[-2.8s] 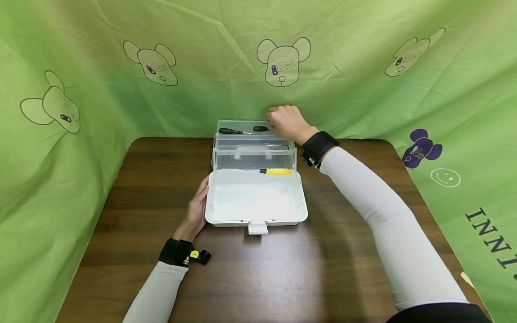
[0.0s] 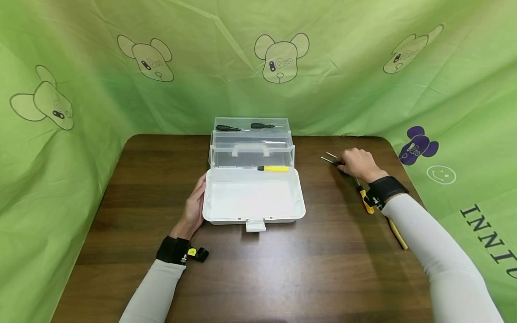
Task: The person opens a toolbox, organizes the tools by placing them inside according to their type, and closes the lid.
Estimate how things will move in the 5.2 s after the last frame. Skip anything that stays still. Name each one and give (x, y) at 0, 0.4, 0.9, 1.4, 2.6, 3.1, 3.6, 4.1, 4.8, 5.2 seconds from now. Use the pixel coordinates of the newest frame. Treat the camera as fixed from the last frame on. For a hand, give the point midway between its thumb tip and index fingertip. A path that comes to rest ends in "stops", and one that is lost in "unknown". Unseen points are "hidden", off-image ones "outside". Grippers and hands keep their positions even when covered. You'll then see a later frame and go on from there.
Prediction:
black-handled screwdriver: (335, 164) (335, 164) (334, 168) (329, 172) (329, 176) (328, 179) (324, 181) (320, 182) (319, 184) (318, 186)
right hand: (346, 167) (346, 168) (344, 172) (339, 177) (335, 174) (335, 178) (330, 182) (327, 182) (326, 185) (327, 188)

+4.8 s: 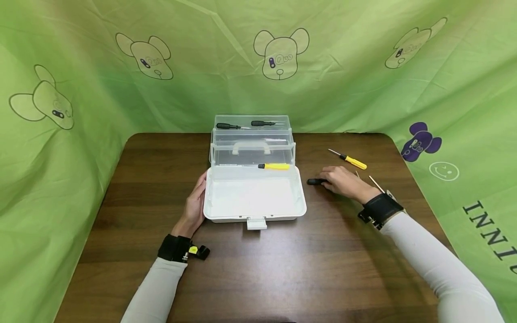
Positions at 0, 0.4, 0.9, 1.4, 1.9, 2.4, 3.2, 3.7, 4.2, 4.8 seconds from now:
black-handled screwdriver: (320, 181) (319, 184) (322, 189) (322, 181) (318, 167) (310, 153) (292, 128) (282, 118) (274, 116) (265, 118)
right hand: (327, 182) (328, 185) (328, 189) (329, 184) (324, 168) (317, 154) (299, 130) (287, 119) (279, 117) (270, 120)

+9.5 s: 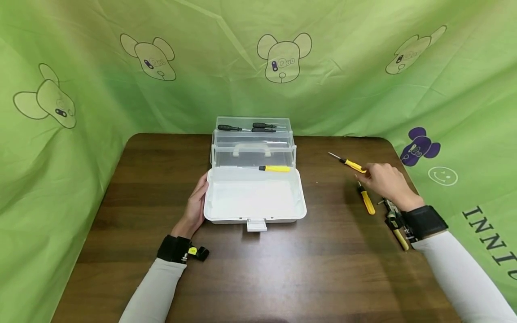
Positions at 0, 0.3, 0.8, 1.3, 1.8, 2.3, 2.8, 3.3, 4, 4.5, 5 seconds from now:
yellow-handled screwdriver: (365, 196) (365, 196) (365, 195) (363, 193) (362, 192) (359, 195) (346, 194) (335, 190) (317, 181) (303, 175) (287, 168)
right hand: (367, 175) (372, 188) (374, 200) (374, 201) (374, 200) (370, 200) (356, 198) (343, 193) (326, 183) (312, 177) (296, 170)

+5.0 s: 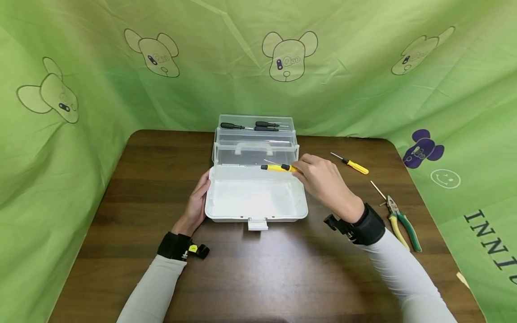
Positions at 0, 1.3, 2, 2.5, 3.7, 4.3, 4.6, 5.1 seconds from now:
yellow-handled screwdriver: (290, 168) (272, 169) stops
right hand: (298, 170) (279, 173) (276, 173) (277, 172) (288, 168) (312, 163) (323, 162) (339, 160)

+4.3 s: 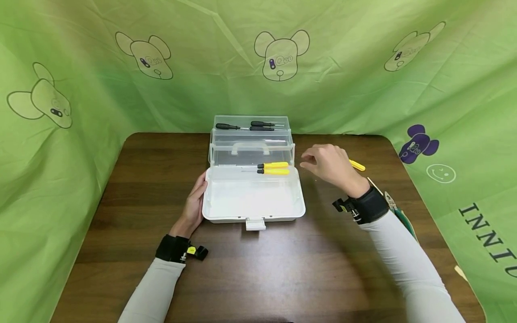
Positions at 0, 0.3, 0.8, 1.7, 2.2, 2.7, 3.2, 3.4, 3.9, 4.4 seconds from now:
right hand: (308, 162) (319, 160) (335, 158) (352, 155) (353, 161) stops

